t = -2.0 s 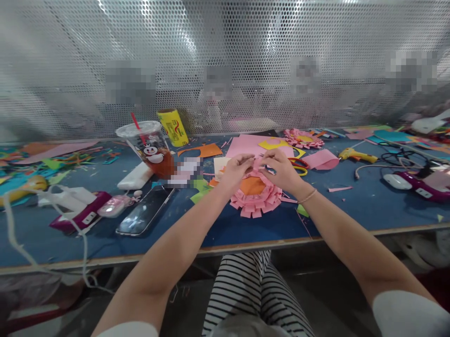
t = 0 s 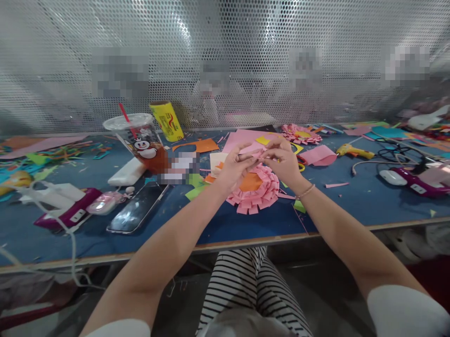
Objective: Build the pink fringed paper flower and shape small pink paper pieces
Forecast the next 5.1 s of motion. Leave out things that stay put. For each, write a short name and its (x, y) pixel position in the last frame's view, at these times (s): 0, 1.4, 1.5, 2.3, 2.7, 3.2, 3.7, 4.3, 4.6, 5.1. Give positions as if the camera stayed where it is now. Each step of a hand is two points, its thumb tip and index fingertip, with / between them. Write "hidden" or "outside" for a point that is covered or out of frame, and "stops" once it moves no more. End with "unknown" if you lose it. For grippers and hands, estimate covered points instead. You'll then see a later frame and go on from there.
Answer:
left hand: (257, 159)/(252, 144) (260, 164)/(255, 148) (259, 164)/(253, 147) (257, 162)/(251, 150) (256, 160)/(249, 151) (256, 161)/(252, 152) (255, 160)/(252, 157) (256, 161)/(253, 160) (257, 161)/(254, 159) (225, 160)/(228, 159)
right hand: (261, 158)/(261, 159) (257, 161)/(264, 154) (257, 162)/(262, 154) (259, 159)/(260, 154) (259, 158)/(258, 156) (259, 156)/(260, 157) (256, 160)/(256, 157) (257, 160)/(257, 160) (258, 160)/(257, 160) (290, 140)/(289, 142)

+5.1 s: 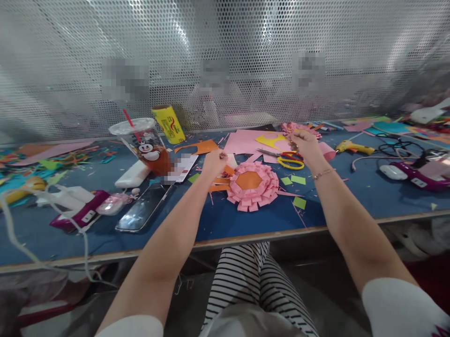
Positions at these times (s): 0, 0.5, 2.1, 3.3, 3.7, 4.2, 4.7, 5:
small pink paper square: (270, 158) (270, 158) (270, 158) (262, 149) (248, 152) stops
yellow-handled scissors: (283, 158) (279, 155) hidden (296, 158) stops
left hand: (225, 159)/(228, 159) (222, 166)/(218, 159) (236, 161)/(242, 156) (247, 162)/(246, 160) (245, 154)/(242, 159) (250, 157)/(241, 159) (248, 154)/(243, 154) (244, 152)/(241, 154)
right hand: (288, 138)/(287, 140) (283, 164)/(283, 158) unknown

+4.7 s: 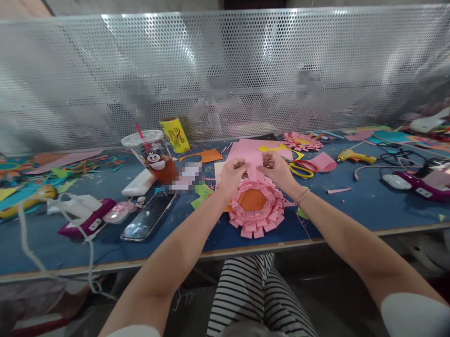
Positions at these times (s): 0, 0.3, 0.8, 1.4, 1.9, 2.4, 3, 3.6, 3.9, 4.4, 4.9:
left hand: (252, 164)/(247, 164) (248, 162)/(245, 164) (256, 175)/(251, 165) (252, 165)/(250, 166) (251, 166)/(249, 166) (256, 169)/(250, 169) (257, 172)/(253, 162) (251, 163)/(247, 163) (250, 163)/(248, 164) (247, 162)/(248, 163) (244, 162)/(249, 163)
right hand: (258, 168)/(262, 157) (260, 166)/(259, 159) (264, 163)/(265, 154) (268, 156)/(266, 153) (263, 164)/(263, 157) (261, 169)/(262, 159) (261, 167)/(263, 164) (262, 165)/(261, 161) (263, 166)/(256, 158) (261, 172)/(247, 166) (262, 174)/(248, 170)

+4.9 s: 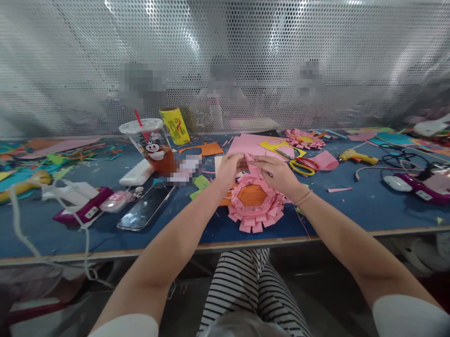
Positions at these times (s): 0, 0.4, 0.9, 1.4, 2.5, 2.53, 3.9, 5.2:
right hand: (263, 169)/(249, 165) (263, 169)/(249, 165) (262, 170)/(248, 167) (262, 171)/(248, 167) (255, 166)/(254, 166) stops

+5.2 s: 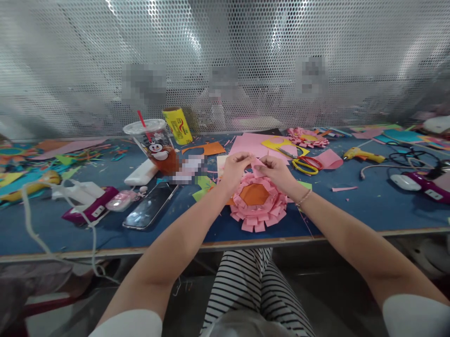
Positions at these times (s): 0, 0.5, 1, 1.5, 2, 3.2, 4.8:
small pink paper square: (255, 165) (255, 165) (257, 166) (251, 159) (264, 160) (257, 155) (255, 155)
left hand: (256, 158)/(255, 158) (250, 155)/(253, 159) (257, 157)/(255, 164) (242, 147)/(241, 156) (260, 160)/(257, 162) (254, 156)/(251, 165) (254, 158)/(246, 162)
right hand: (256, 167)/(258, 168) (256, 168)/(257, 168) (257, 163)/(259, 169) (261, 162)/(263, 167) (266, 156)/(266, 158) (293, 157)/(300, 150) (295, 160)/(299, 160)

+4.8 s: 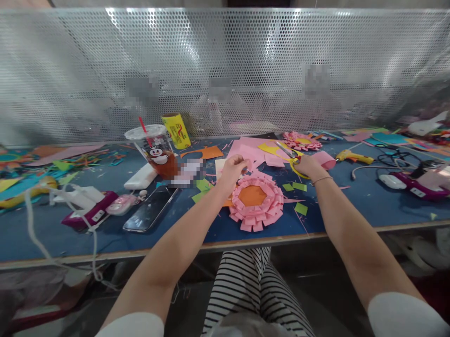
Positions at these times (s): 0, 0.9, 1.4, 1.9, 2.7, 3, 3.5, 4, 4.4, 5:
small pink paper square: (252, 158) (240, 149) (242, 150) (241, 151) (242, 150) (244, 153) (245, 156) (249, 161) (250, 162) (256, 166)
yellow-handled scissors: (292, 158) (266, 167) (266, 168) (265, 168) (265, 167) (266, 167) (265, 166) (267, 165) (279, 159) (296, 170)
left hand: (251, 161)/(244, 165) (241, 151)/(239, 156) (244, 153)/(242, 157) (244, 153)/(241, 157) (244, 152)/(240, 160) (249, 154)/(244, 162) (248, 155)/(245, 162) (254, 158)/(249, 165) (252, 158)/(250, 166) (255, 164)/(253, 165)
right hand: (290, 162)/(294, 162) (259, 172)/(264, 174) (258, 172)/(262, 175) (258, 172)/(261, 176) (257, 173)/(265, 178) (257, 171)/(268, 178) (257, 171)/(269, 177) (258, 169)/(268, 176) (280, 165)/(286, 162) (257, 167)/(261, 171)

